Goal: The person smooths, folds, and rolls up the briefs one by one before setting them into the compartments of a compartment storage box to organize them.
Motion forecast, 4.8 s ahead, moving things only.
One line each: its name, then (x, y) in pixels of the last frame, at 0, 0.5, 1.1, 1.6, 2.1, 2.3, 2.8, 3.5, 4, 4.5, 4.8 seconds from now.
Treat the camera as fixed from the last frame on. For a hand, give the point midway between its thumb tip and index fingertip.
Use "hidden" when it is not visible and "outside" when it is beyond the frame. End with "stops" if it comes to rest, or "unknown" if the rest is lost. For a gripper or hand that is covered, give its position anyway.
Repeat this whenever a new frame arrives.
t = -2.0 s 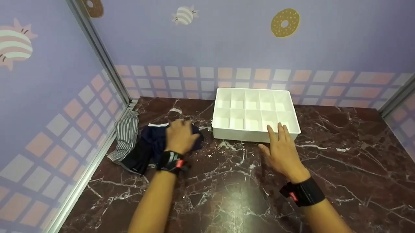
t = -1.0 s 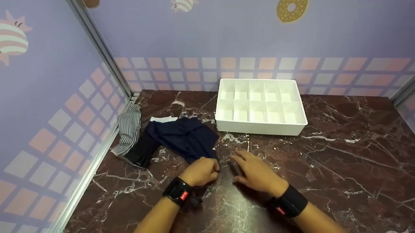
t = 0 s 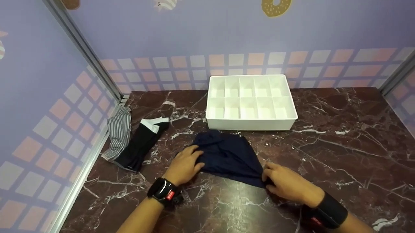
navy blue briefs: (228, 157) (229, 160) (235, 172) (249, 179) (257, 190) (253, 184) (239, 171) (241, 178) (241, 179) (236, 187) (234, 180)
left hand: (201, 154) (199, 165) (240, 210) (292, 217) (229, 147) (224, 147) (211, 160) (204, 168) (200, 186) (191, 201) (188, 205)
right hand: (263, 181) (276, 176) (264, 145) (238, 145) (283, 175) (279, 173) (266, 165) (285, 183) (264, 165) (205, 155) (203, 149)

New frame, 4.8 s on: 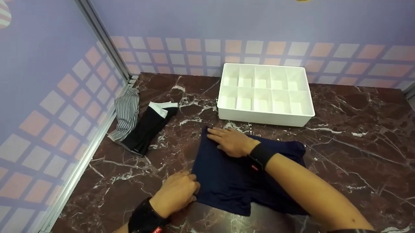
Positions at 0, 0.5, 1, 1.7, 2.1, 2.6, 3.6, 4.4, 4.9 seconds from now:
navy blue briefs: (241, 173) (251, 167) (248, 166) (254, 169) (251, 176) (246, 174) (280, 168) (285, 167) (288, 177)
left hand: (193, 193) (245, 199) (269, 197) (242, 191) (191, 173) (185, 190) (264, 189) (320, 207) (272, 207)
right hand: (212, 138) (257, 142) (271, 148) (275, 142) (222, 131) (207, 128) (269, 118) (306, 136) (283, 137)

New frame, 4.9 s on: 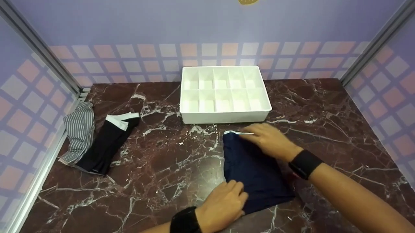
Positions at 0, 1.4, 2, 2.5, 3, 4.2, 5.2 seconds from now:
navy blue briefs: (254, 172) (237, 178) (223, 172) (223, 167) (223, 169) (223, 173) (224, 164)
left hand: (244, 203) (199, 190) (191, 168) (204, 170) (200, 169) (191, 186) (195, 143)
right hand: (246, 134) (238, 143) (237, 148) (241, 152) (240, 167) (254, 187) (250, 147)

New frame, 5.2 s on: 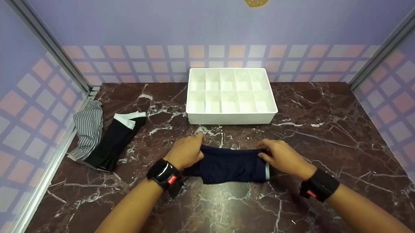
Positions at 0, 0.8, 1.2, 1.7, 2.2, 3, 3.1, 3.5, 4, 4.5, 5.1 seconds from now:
navy blue briefs: (229, 165) (229, 164) (229, 163) (233, 168) (235, 171) (234, 165) (235, 166) (236, 163) (237, 164) (236, 162) (236, 158)
left hand: (200, 144) (208, 159) (205, 166) (213, 191) (221, 198) (228, 196) (227, 195) (228, 189) (229, 186) (227, 186) (225, 174)
right hand: (255, 148) (249, 161) (251, 149) (242, 141) (233, 140) (237, 178) (238, 191) (235, 195) (239, 193) (240, 185) (235, 182)

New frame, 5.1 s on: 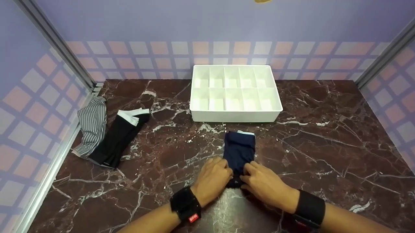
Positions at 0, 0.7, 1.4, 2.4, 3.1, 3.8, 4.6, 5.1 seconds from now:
navy blue briefs: (239, 157) (239, 157) (237, 155) (236, 156) (234, 162) (234, 167) (239, 172) (235, 168)
right hand: (238, 181) (244, 174) (237, 170) (236, 170) (238, 175) (237, 170) (237, 166) (235, 165)

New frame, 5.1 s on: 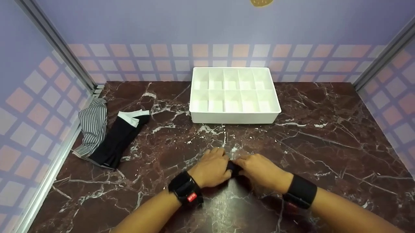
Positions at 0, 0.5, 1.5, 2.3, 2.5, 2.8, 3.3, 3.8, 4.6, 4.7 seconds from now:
navy blue briefs: (234, 169) (237, 169) (252, 93) (247, 93) (246, 97) (245, 98) (250, 105) stops
black briefs with white trim: (119, 138) (119, 138) (119, 138) (119, 138) (119, 138) (119, 138) (121, 137) (140, 139) (205, 158) (207, 158)
left hand: (228, 167) (227, 168) (223, 155) (217, 162) (215, 162) (204, 154) (129, 124) (141, 117) (174, 138) (170, 139)
right hand: (234, 165) (230, 165) (251, 98) (247, 94) (249, 98) (249, 101) (246, 108) (225, 129) (232, 149) (239, 147)

